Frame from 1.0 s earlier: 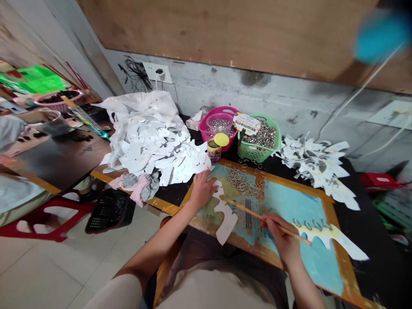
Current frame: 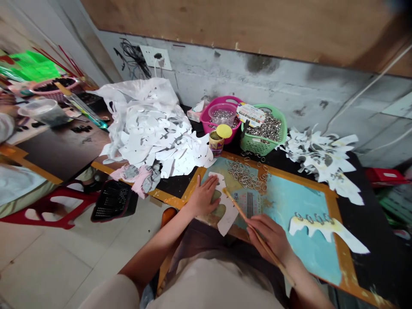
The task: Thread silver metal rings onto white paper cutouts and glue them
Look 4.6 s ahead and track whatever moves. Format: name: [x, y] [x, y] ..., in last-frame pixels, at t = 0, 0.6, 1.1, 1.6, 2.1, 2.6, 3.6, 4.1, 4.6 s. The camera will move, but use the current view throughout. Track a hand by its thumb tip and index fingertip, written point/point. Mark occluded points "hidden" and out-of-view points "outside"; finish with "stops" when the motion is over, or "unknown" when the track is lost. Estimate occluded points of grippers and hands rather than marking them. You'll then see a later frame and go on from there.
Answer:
long wooden glue brush: [259, 237] [259, 244] [286, 267] [266, 188] [269, 184] [269, 189] [311, 147] [219, 123] [272, 146]
left hand: [219, 199]/[221, 179] [219, 199]/[221, 180] [227, 217]/[222, 180] [228, 217]/[221, 180] stops
right hand: [252, 229]/[245, 221] [251, 236]/[243, 232] [273, 255]/[264, 252] [262, 186]/[263, 191] [263, 183]/[266, 188] [262, 187]/[265, 192] [293, 138]/[294, 146] [214, 125]/[219, 131] [263, 140]/[268, 147]

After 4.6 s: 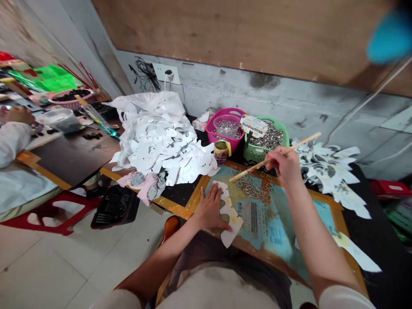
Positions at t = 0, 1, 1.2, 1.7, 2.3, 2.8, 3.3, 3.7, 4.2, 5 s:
long wooden glue brush: [276, 157] [261, 184] [261, 184] [263, 174] [263, 177] [260, 187] [265, 187] [268, 187] [267, 191] [280, 206]
right hand: [267, 152]/[272, 158] [257, 178]/[257, 182] [256, 180]/[257, 183] [257, 173]/[255, 177] [254, 174]/[251, 176] [253, 187]/[251, 186] [260, 188]/[257, 187] [264, 186]/[259, 187] [265, 192]/[261, 193] [281, 205]/[276, 205]

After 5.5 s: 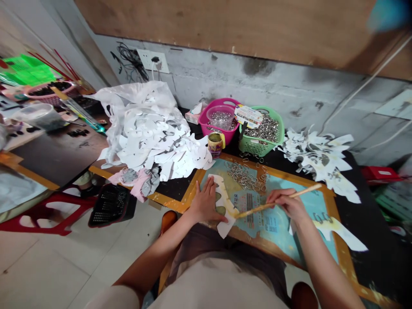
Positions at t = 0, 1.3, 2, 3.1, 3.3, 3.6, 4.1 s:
long wooden glue brush: [277, 202] [264, 188] [273, 196] [293, 206] [288, 210] [283, 209] [334, 210]
right hand: [279, 199]/[275, 199] [261, 185]/[258, 186] [272, 196]/[268, 197] [289, 205]/[285, 204] [285, 208]/[281, 207] [276, 206]/[272, 205] [337, 212]/[336, 205]

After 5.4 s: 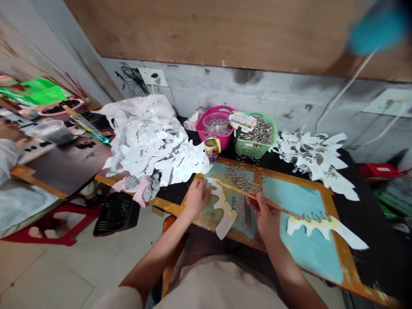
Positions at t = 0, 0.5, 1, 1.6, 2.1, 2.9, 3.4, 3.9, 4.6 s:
long wooden glue brush: [265, 203] [258, 199] [276, 182] [228, 127] [255, 169] [251, 170] [252, 174] [251, 168] [397, 231]
left hand: [211, 190]/[211, 185] [209, 179]/[210, 176] [207, 180]/[208, 177] [207, 183]/[208, 181] [207, 183]/[210, 181] [215, 190]/[212, 183] [214, 189]/[212, 183] [214, 190]/[211, 183] [220, 232]/[221, 232]
right hand: [259, 195]/[255, 194] [257, 193]/[254, 193] [284, 176]/[267, 175] [218, 122]/[221, 136] [250, 162]/[249, 168] [247, 165]/[245, 172] [246, 166]/[246, 176] [246, 164]/[243, 170] [394, 220]/[381, 212]

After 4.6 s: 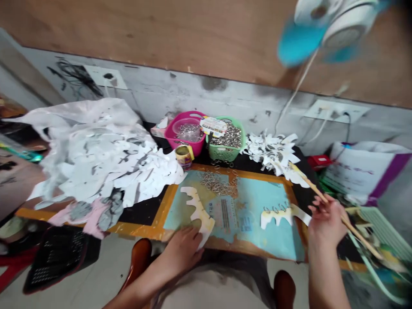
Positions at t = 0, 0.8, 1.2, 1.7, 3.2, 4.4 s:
long wooden glue brush: [335, 210] [346, 235] [334, 230] [337, 234] [324, 235] [324, 236]
white notched paper cutout: [201, 215] [264, 193] [267, 189] stops
silver metal ring: hidden hidden hidden [239, 175] [252, 185] [250, 191]
left hand: [200, 246]/[201, 245] [286, 189]/[283, 190] [268, 187]/[265, 182] [246, 177]/[243, 172] [253, 184]/[252, 183] [227, 165]/[222, 164]
right hand: [332, 202]/[324, 197] [327, 230]/[331, 223] [317, 225]/[324, 219] [326, 231]/[328, 224] [316, 230]/[315, 225] [316, 231]/[315, 226]

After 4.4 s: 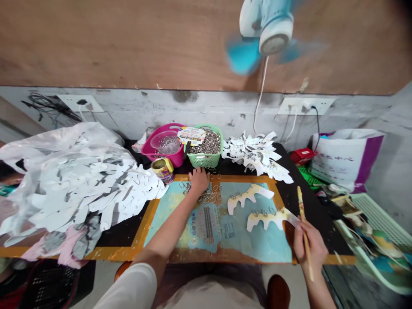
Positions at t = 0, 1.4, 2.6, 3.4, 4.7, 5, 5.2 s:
silver metal ring: hidden hidden hidden hidden [197, 181] [221, 180] [242, 186]
left hand: [208, 173]/[204, 172] [214, 175]/[209, 167] [218, 178]/[209, 172] [203, 176]/[205, 178] [199, 183]/[200, 181] [219, 181]/[221, 181] [240, 187]/[242, 188]

